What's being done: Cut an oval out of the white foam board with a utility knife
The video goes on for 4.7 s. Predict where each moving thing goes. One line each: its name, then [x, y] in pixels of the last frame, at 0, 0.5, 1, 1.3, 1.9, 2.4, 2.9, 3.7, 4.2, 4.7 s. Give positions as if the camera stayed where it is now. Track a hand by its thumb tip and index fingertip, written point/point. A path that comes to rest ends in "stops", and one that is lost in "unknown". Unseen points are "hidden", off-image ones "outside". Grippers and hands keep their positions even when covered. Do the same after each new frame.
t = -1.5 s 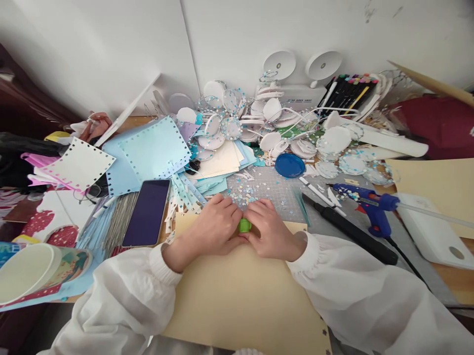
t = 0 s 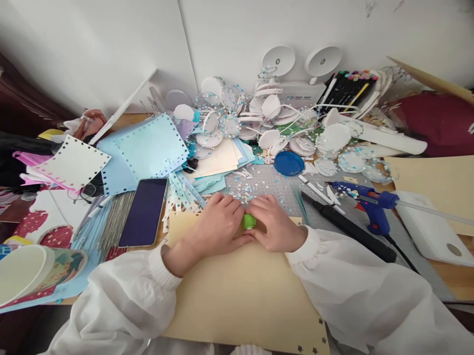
yellow paper sheet with star-punched edges: [243, 284] [242, 284] [243, 281] [240, 285] [239, 285] [238, 278] [230, 281] [223, 280] stops

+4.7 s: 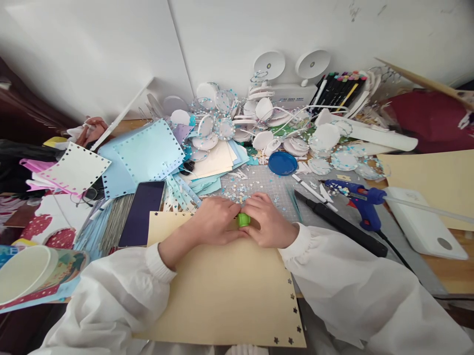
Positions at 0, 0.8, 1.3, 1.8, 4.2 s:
yellow paper sheet with star-punched edges: [221, 278] [222, 277] [218, 267] [207, 219] [141, 134]
small green craft punch: [243, 219] [259, 188] [257, 189] hidden [298, 229]
left hand: [248, 233]/[234, 220] [238, 222]/[234, 220] [227, 219]/[231, 221] [145, 191]/[154, 187] unknown
right hand: [243, 225]/[248, 225] [265, 183]/[249, 188] [259, 187]/[245, 186] [268, 186]/[253, 177] [287, 233]/[286, 220]

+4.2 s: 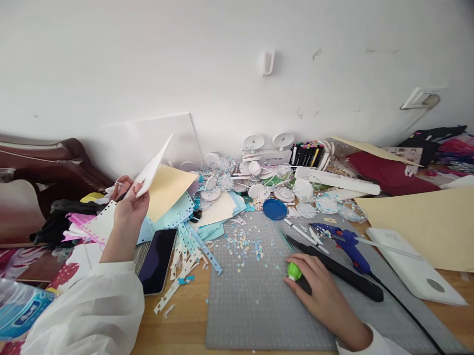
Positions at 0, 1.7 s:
right hand: [288, 278]/[286, 263] [269, 304]/[265, 288]

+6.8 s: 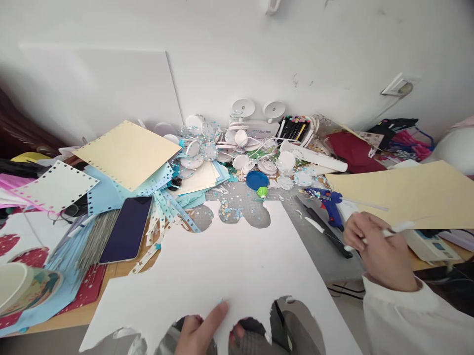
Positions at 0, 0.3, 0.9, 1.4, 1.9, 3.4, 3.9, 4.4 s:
white foam board with oval cutouts: [218, 271] [237, 260] [242, 258] [248, 256] stops
white marker pen: [385, 233] [363, 221] [337, 232] [335, 321] [366, 275] [301, 223] [321, 271] [347, 307]
left hand: [233, 296]/[238, 322] [245, 277]/[253, 297] unknown
right hand: [351, 214]/[366, 236] [362, 197]/[342, 222] [318, 219]/[308, 206] [307, 312]/[276, 302] [349, 256]/[315, 239] [269, 217]/[262, 194] [259, 258]/[260, 281] [263, 261]/[259, 280]

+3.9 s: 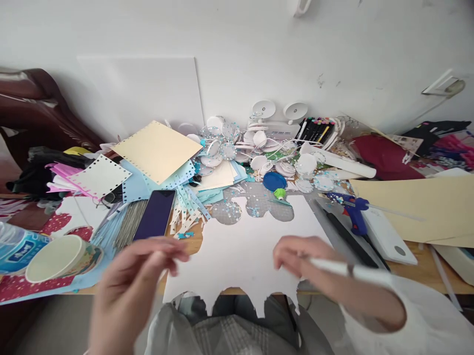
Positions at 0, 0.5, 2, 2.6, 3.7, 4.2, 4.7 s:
white foam board with oval cutouts: [248, 254] [248, 254] [248, 254] [262, 248] [268, 242] stops
white marker pen: [344, 269] [374, 303] [400, 269] [327, 275] [397, 276] [311, 304] [421, 254]
left hand: [169, 249]/[170, 250] [244, 236]/[243, 250] [231, 206]/[236, 205] [222, 195]/[221, 195] [202, 212]/[205, 205] [270, 320]/[246, 310] [200, 281]/[187, 302]
right hand: [280, 252]/[280, 273] [286, 253]/[279, 271] [361, 235]/[331, 246] [306, 259]/[296, 237] [361, 255]/[348, 250] [275, 307]/[277, 307] [419, 244]/[397, 256]

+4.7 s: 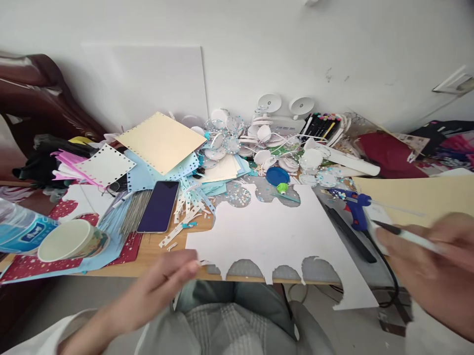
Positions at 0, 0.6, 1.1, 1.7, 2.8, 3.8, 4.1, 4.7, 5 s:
white foam board with oval cutouts: [268, 235] [259, 236] [255, 230] stops
white marker pen: [418, 242] [268, 202] [261, 199] [256, 203] [257, 207] [256, 209] [253, 212] [248, 216] [246, 219]
left hand: [204, 264]/[191, 283] [265, 282]/[263, 271] [276, 294]/[274, 277] [271, 287]/[276, 273] [270, 282]/[273, 273] stops
right hand: [417, 232]/[395, 244] [251, 192]/[254, 202] [245, 191]/[254, 202] [237, 197]/[250, 206] [241, 200]/[251, 207] [241, 203]/[251, 210] [237, 205]/[248, 213] [230, 211]/[242, 217] [229, 214]/[241, 219]

